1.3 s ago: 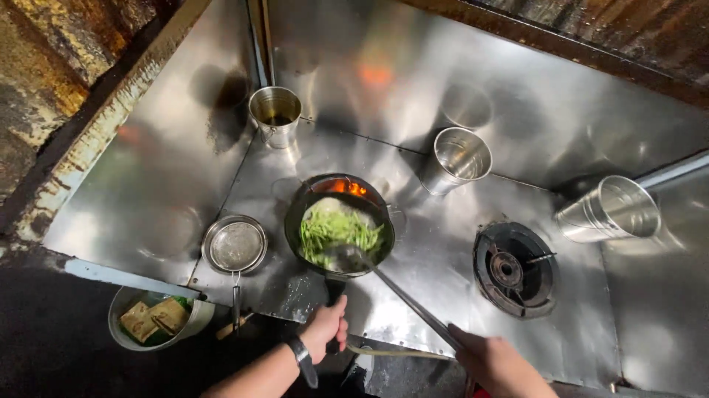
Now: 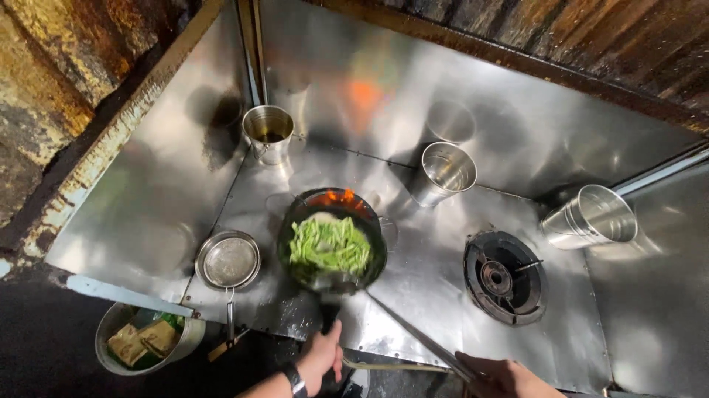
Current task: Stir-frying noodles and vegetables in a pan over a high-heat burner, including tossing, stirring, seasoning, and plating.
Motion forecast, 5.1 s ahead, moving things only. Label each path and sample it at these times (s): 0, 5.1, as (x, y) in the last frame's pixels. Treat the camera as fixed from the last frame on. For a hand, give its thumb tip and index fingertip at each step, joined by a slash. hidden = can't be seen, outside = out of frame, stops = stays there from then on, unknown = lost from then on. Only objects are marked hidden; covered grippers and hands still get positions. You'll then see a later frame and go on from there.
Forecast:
black frying pan: (331, 245) (333, 221)
metal ladle with wooden handle: (401, 323) (376, 287)
left hand: (337, 319)/(337, 362) (411, 363)/(380, 350)
right hand: (466, 382)/(453, 359) outside

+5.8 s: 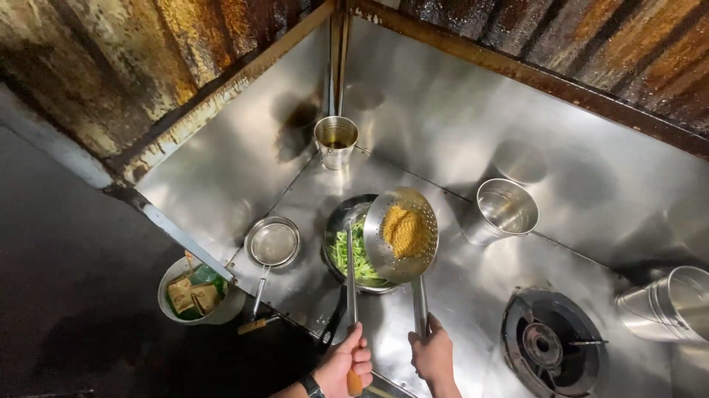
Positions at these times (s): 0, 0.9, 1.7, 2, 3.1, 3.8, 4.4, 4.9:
metal ladle with wooden handle: (352, 296) (350, 292) (380, 304) (380, 304) hidden hidden hidden hidden
large perforated steel skimmer: (401, 238) (450, 231) outside outside outside outside outside outside
clump of yellow noodles: (403, 230) (373, 243) (373, 243) (373, 243) hidden hidden hidden hidden
right hand: (415, 336)/(423, 314) (425, 350)/(437, 345) outside outside unknown

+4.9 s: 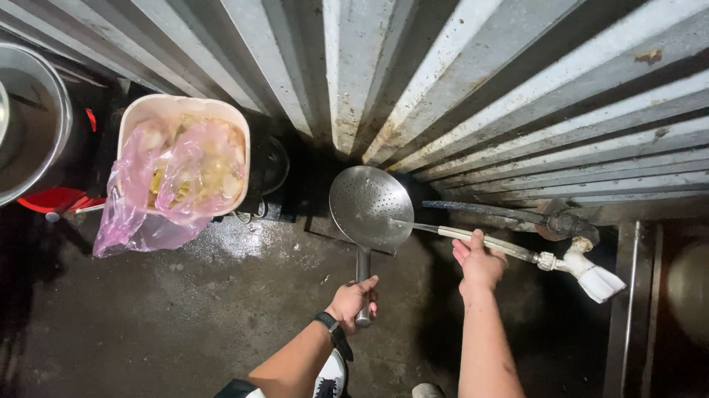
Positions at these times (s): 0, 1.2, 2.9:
left hand: (377, 276)/(372, 287) (364, 288)/(356, 305) (335, 309)/(350, 285)
right hand: (478, 231)/(476, 239) (475, 228)/(479, 238) (606, 284)/(622, 285)

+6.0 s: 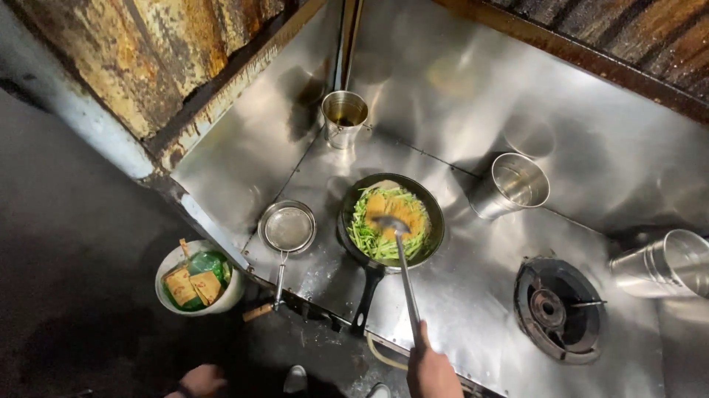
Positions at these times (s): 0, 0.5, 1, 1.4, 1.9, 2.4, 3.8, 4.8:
black frying pan: (391, 221) (391, 221) (388, 241) (394, 222) (390, 219) (391, 218) (388, 218) (381, 244)
metal ladle with wooden handle: (407, 282) (422, 293) (436, 292) (442, 278) (417, 281) (433, 261) (433, 265) (439, 329)
clump of yellow noodles: (393, 213) (384, 223) (395, 211) (400, 225) (383, 224) (390, 217) (390, 210) (373, 242)
sliced green vegetables: (383, 237) (383, 237) (399, 209) (388, 229) (387, 221) (386, 225) (385, 226) (383, 242)
right hand: (415, 346)/(424, 317) (447, 359)/(448, 337) (463, 356)/(465, 331) (460, 351)/(466, 325) (427, 344)/(434, 317) (437, 316)/(443, 293) (444, 339)/(450, 316) (495, 396)/(488, 373)

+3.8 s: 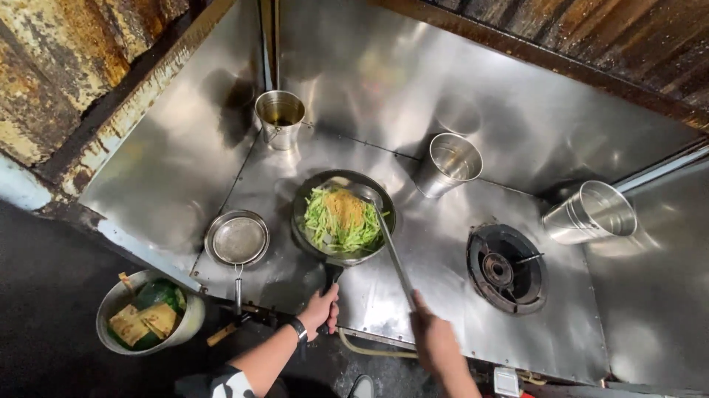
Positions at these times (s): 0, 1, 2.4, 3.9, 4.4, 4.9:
black frying pan: (343, 217) (339, 243) (346, 218) (344, 235) (346, 222) (344, 221)
metal ladle with wooden handle: (393, 254) (408, 314) (390, 244) (406, 294) (406, 273) (385, 258)
clump of yellow noodles: (345, 208) (332, 242) (339, 215) (336, 230) (341, 219) (340, 218)
sliced green vegetables: (341, 224) (341, 241) (342, 225) (343, 237) (348, 230) (341, 229)
left hand: (337, 285)/(336, 303) (339, 303)/(344, 329) (338, 287)/(338, 300) (338, 304)/(336, 323) (338, 289)/(336, 304) (337, 287)/(337, 302)
right hand: (414, 323)/(416, 300) (466, 365)/(458, 345) (401, 290)/(401, 271) (452, 341)/(444, 322) (432, 335)/(432, 309) (400, 307)/(401, 286)

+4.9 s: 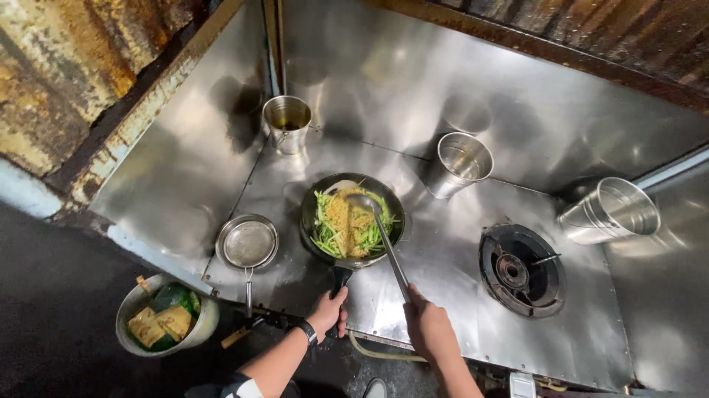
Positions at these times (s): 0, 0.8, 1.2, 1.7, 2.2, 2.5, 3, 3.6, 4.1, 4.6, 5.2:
black frying pan: (351, 220) (348, 231) (353, 222) (351, 219) (352, 220) (349, 240) (352, 223) (352, 220) (351, 221) (350, 234) (354, 220)
metal ladle with wooden handle: (392, 256) (408, 285) (409, 283) (386, 265) (406, 281) (416, 304) (408, 286) (404, 261) (387, 276) (418, 299) (409, 262)
clump of yellow noodles: (348, 218) (345, 210) (347, 207) (350, 204) (355, 214) (345, 231) (348, 211) (348, 218) (363, 229) (354, 230) (345, 215)
left hand: (346, 287)/(346, 301) (342, 306)/(343, 324) (349, 291)/(351, 301) (348, 289)/(348, 299) (346, 288)/(345, 300) (350, 305)/(352, 325) (348, 293)/(347, 301) (348, 288)/(346, 304) (347, 289)/(346, 304) (347, 302)/(351, 319) (346, 291)/(330, 289)
right hand: (409, 305)/(410, 284) (445, 335)/(441, 313) (450, 356)/(450, 329) (409, 318)/(409, 295) (447, 337)/(439, 314) (469, 350)/(460, 333) (451, 357)/(451, 331) (421, 310)/(422, 291) (433, 331)/(422, 305) (471, 348)/(463, 331) (429, 331)/(432, 310)

